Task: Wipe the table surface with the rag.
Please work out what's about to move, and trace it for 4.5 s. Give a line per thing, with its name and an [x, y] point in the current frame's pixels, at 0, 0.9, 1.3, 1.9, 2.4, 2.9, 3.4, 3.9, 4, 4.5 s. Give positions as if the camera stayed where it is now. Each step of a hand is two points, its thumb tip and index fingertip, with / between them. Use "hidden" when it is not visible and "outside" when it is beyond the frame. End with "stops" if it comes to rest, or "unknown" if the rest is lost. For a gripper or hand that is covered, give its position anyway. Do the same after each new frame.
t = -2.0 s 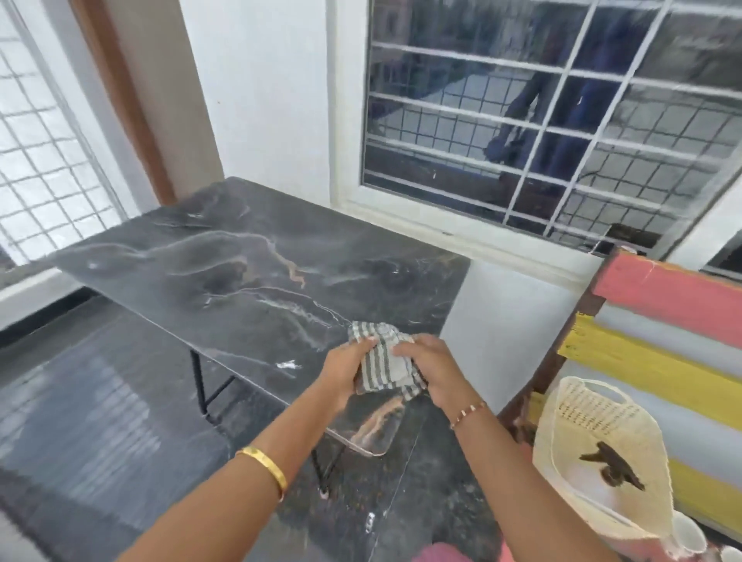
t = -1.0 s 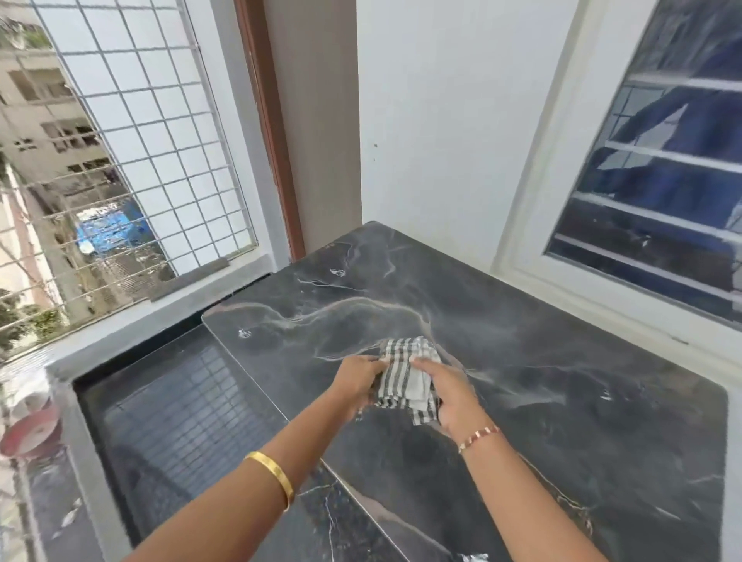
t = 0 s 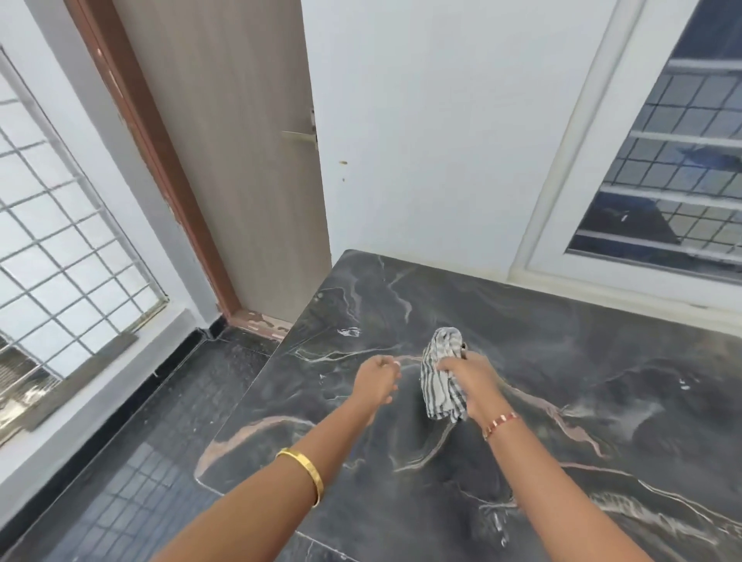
black and white checkered rag: [444, 373] [374, 365] [388, 329] [337, 328] [404, 354] [360, 307] [382, 272] [350, 271] [355, 262] [340, 272]
left hand: [396, 365]/[401, 365] [317, 344]/[313, 326] [306, 327]/[298, 309] [302, 324]/[297, 309] [299, 321]/[297, 314] [298, 319]/[299, 311] [299, 320]/[297, 310] [297, 315]/[298, 308] stops
right hand: [435, 369]/[436, 366] [373, 364]/[384, 340] [382, 329]/[399, 313] [328, 330]/[336, 311] [388, 355]/[414, 348] [346, 308]/[364, 297] [370, 272]/[386, 259] [340, 273]/[351, 260] [343, 263]/[355, 248] [329, 273]/[337, 259]

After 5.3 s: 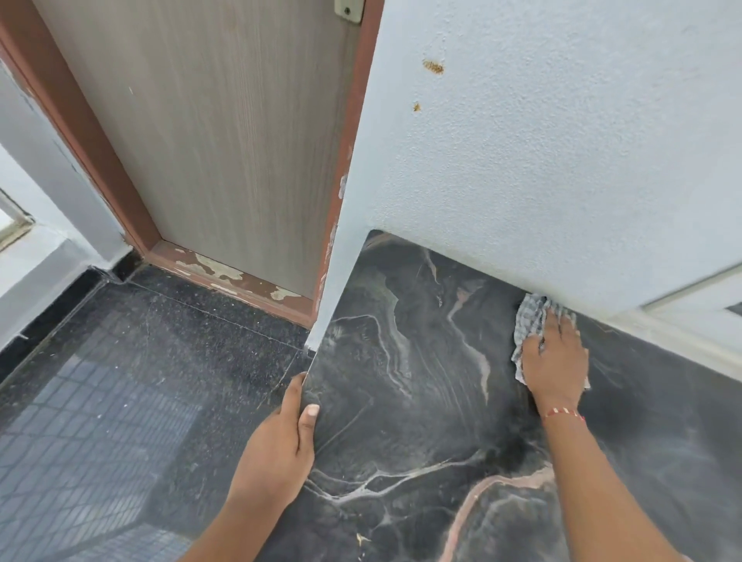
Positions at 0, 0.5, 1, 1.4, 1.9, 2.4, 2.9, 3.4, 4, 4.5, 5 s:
black and white checkered rag: [543, 336] [416, 296] [366, 331] [337, 395] [297, 546] outside outside outside outside outside outside
left hand: [308, 400]/[298, 361] [310, 397]/[297, 360] [312, 400]/[304, 368] [224, 516]/[270, 464] outside/[239, 553] outside outside outside outside outside outside
right hand: [534, 336]/[551, 317] [398, 297]/[427, 276] [348, 337]/[359, 301] [318, 409]/[329, 362] outside/[289, 503] outside outside outside/[272, 519] outside outside outside

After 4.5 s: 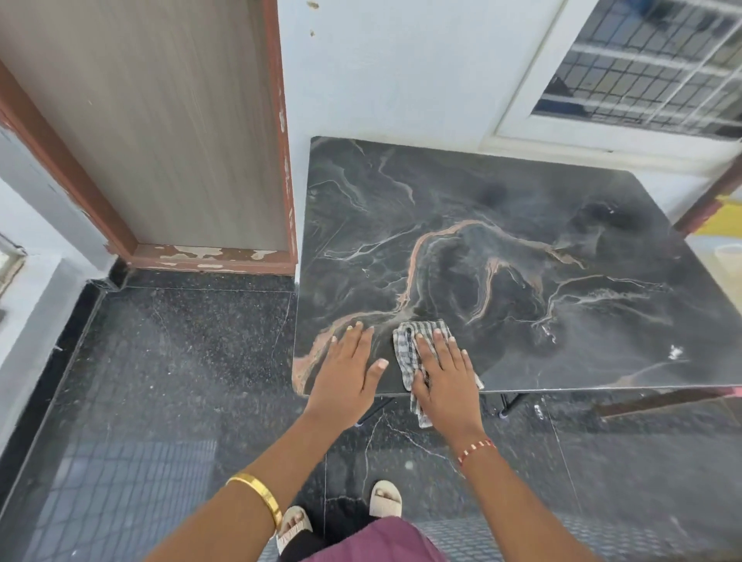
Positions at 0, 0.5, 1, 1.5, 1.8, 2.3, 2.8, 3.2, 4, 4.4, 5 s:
black and white checkered rag: [427, 362] [542, 358] [557, 319] [538, 266] [529, 243] [523, 201] [517, 170] [469, 174] [586, 223] [562, 245] [434, 263]
left hand: [383, 359]/[370, 322] [509, 346]/[476, 314] [533, 310]/[492, 297] [524, 237]/[487, 228] [509, 212]/[474, 211] [503, 185]/[470, 185] [476, 163]/[448, 160] [439, 170]/[413, 166] [557, 207]/[521, 199] [520, 219]/[475, 214] [448, 242]/[405, 231]
right hand: [419, 372]/[421, 348] [534, 361]/[535, 339] [540, 321]/[549, 323] [521, 266]/[540, 262] [518, 239]/[532, 239] [508, 199]/[527, 189] [508, 164]/[525, 156] [457, 179]/[462, 164] [581, 227]/[577, 214] [547, 251]/[563, 238] [425, 277]/[417, 259]

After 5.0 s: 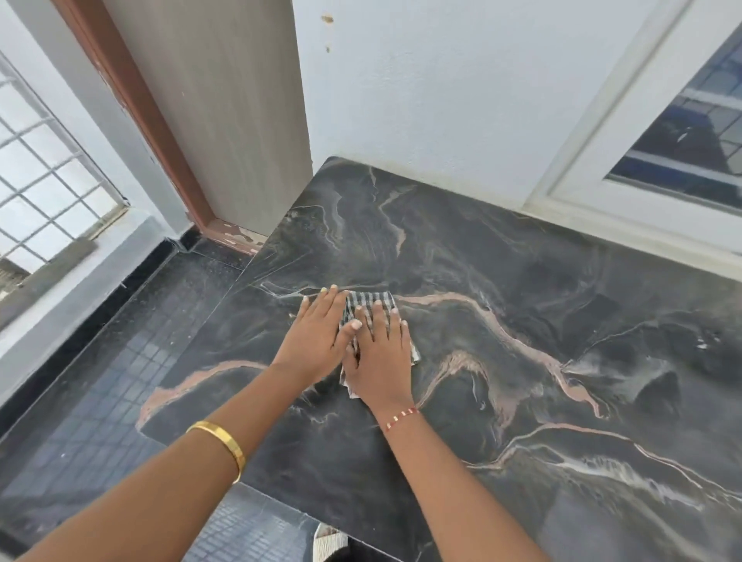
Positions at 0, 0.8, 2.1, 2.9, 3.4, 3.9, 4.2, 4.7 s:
black and white checkered rag: [376, 334] [720, 516] [540, 529] outside outside outside outside outside
left hand: [361, 320]/[343, 287] [691, 560]/[596, 446] outside/[488, 478] outside/[632, 557] outside outside outside outside
right hand: [351, 348]/[362, 322] [716, 534]/[701, 477] [509, 551]/[520, 503] outside outside outside outside outside

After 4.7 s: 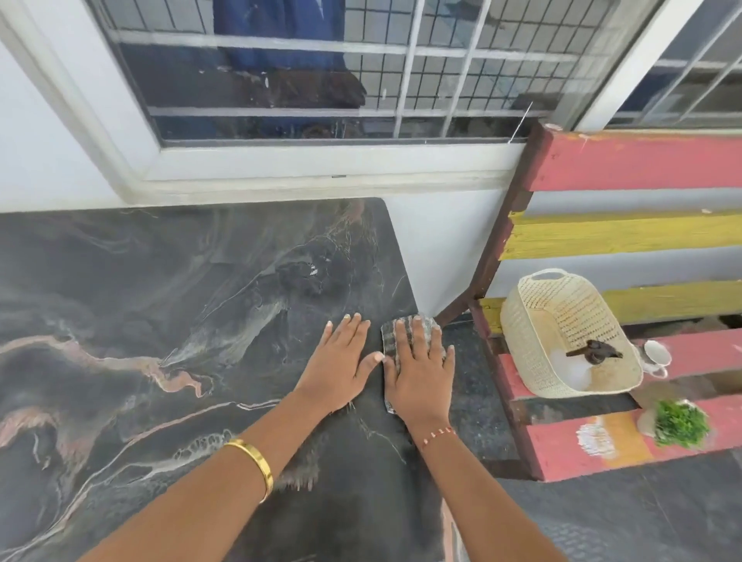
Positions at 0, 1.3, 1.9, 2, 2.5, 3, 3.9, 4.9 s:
black and white checkered rag: [410, 351] [209, 220] [294, 245] [339, 245] [397, 323] [409, 373] [170, 332] [446, 475]
left hand: [379, 354]/[365, 314] [153, 222]/[139, 217] [231, 254]/[221, 243] [255, 258]/[243, 245] [295, 323]/[282, 294] [291, 384]/[277, 348] [108, 338]/[104, 314] [378, 518]/[355, 452]
right hand: [388, 359]/[400, 336] [181, 228]/[198, 202] [288, 254]/[285, 233] [329, 253]/[329, 232] [379, 335]/[390, 314] [390, 391]/[420, 362] [146, 361]/[161, 327] [427, 498]/[442, 457]

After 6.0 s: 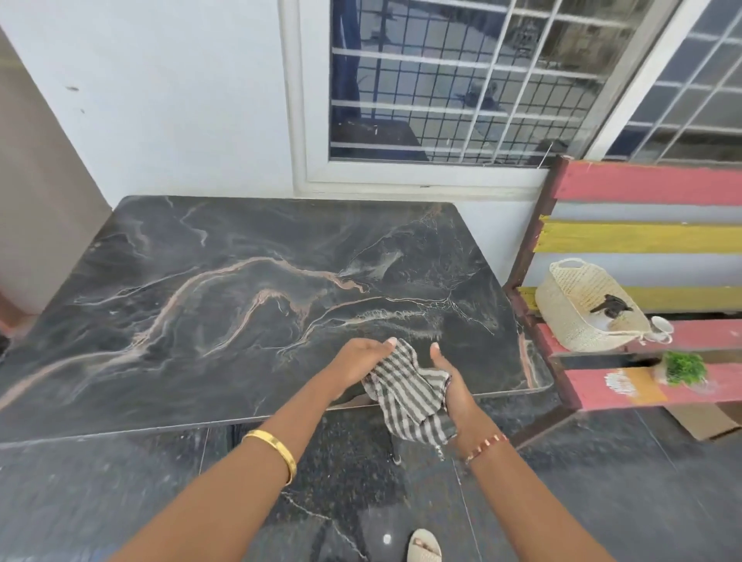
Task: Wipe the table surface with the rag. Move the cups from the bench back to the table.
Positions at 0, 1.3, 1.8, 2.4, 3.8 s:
black and white checkered rag: [408, 392] [661, 366] [663, 316] [626, 277] [610, 273]
left hand: [396, 341]/[396, 350] [646, 340]/[650, 341] [643, 303]/[643, 301] [606, 268]/[613, 266] [662, 278]/[655, 280]
right hand: [431, 345]/[386, 372] [675, 381]/[664, 376] [680, 326]/[681, 323] [643, 274]/[636, 277] [672, 288]/[667, 285]

